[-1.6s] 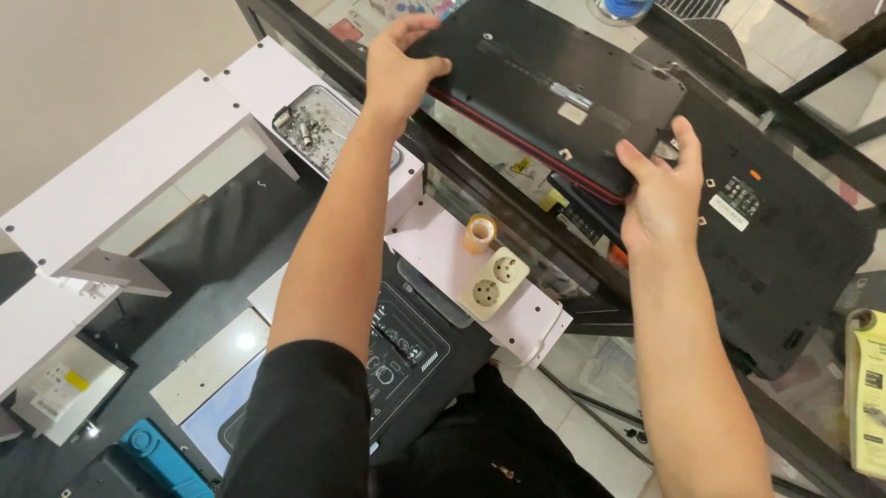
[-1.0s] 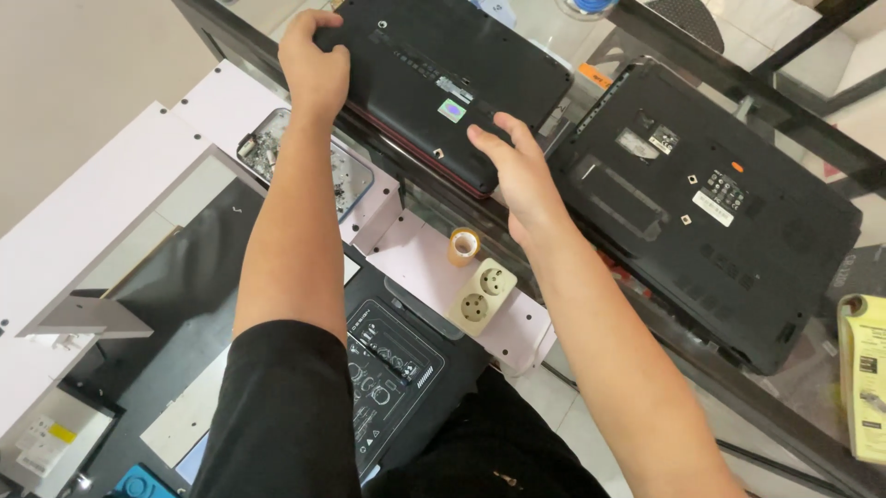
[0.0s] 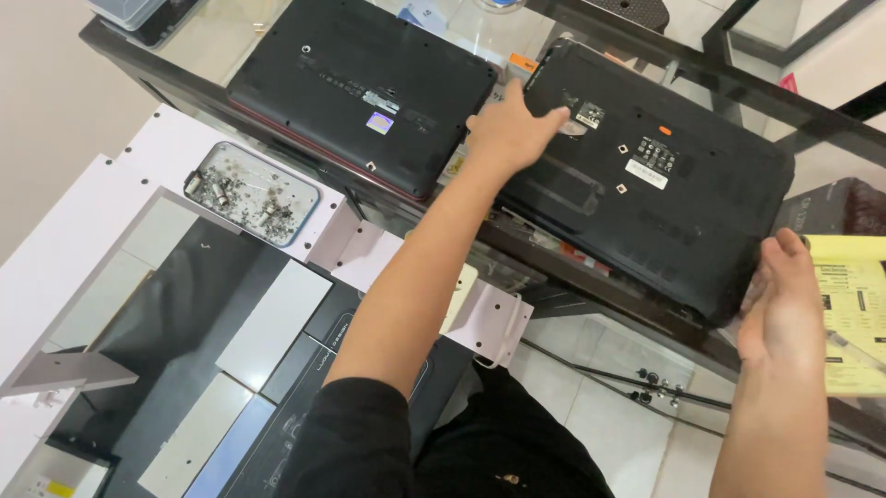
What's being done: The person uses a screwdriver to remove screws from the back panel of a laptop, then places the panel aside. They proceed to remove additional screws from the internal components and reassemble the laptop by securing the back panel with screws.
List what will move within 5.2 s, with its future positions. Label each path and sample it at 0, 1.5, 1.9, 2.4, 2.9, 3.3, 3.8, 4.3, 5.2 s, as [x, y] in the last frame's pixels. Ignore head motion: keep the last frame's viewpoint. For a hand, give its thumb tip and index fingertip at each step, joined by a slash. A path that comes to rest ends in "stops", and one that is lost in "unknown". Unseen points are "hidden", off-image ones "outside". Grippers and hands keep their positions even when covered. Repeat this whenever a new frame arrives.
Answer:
black laptop with orange sticker: [644, 180] [322, 407] outside outside outside outside outside outside [243, 494]
left hand: [566, 119]/[515, 81] outside outside outside outside outside outside outside outside
right hand: [764, 246]/[781, 226] [471, 294]/[467, 259] [288, 430]/[290, 397] [261, 425]/[273, 396] [271, 410]/[279, 379] [281, 415]/[294, 379] [278, 407]/[281, 395] [267, 393]/[258, 395] [283, 386]/[276, 372]

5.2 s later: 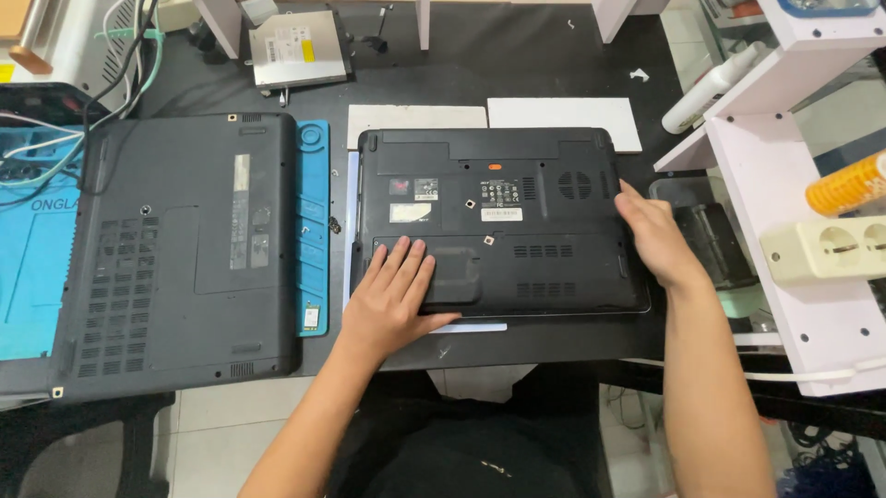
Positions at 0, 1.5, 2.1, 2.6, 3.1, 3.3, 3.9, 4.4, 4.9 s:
screwdriver with blue and black handle: hidden [641, 223] [649, 228] [679, 226] [503, 268] [459, 211] [383, 185] [378, 186] [370, 189]
left hand: [454, 313]/[427, 259] [448, 313]/[425, 261] [453, 365]/[434, 331] [452, 348]/[434, 329] [416, 288]/[414, 278] [385, 273]/[364, 246] stops
right hand: [621, 203]/[615, 187] [631, 241]/[641, 227] [648, 237]/[658, 241] [677, 237]/[681, 233] [521, 268]/[532, 242] [476, 196]/[504, 140] [392, 163]/[384, 95] [383, 165]/[370, 112] [366, 175]/[361, 138]

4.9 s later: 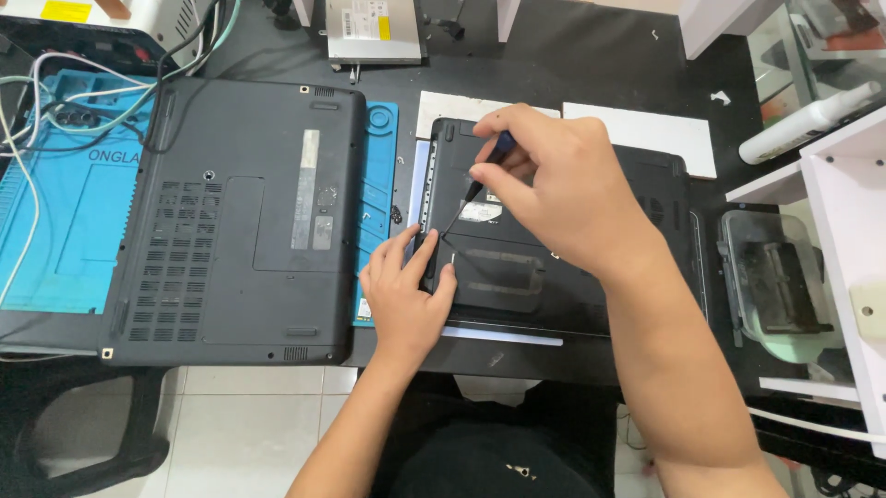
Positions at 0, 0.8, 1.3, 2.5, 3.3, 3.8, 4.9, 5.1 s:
screwdriver with blue and black handle: [478, 185] [478, 173] [485, 175] [550, 232] [607, 267] [645, 290] [692, 233] [671, 225]
tiny screw: hidden hidden hidden [455, 235] [500, 262] hidden hidden hidden
left hand: [449, 269]/[434, 233] [466, 198]/[480, 187] [474, 200]/[470, 181] [448, 260]/[424, 222] [498, 270]/[497, 259] [373, 227]/[367, 230] [526, 351]/[530, 300] [524, 350]/[529, 298]
right hand: [476, 171]/[478, 130] [444, 166]/[447, 112] [442, 157]/[459, 146] [561, 215]/[563, 225] [642, 250]/[636, 261] [681, 279]/[675, 288] [710, 222]/[803, 188] [690, 205]/[763, 165]

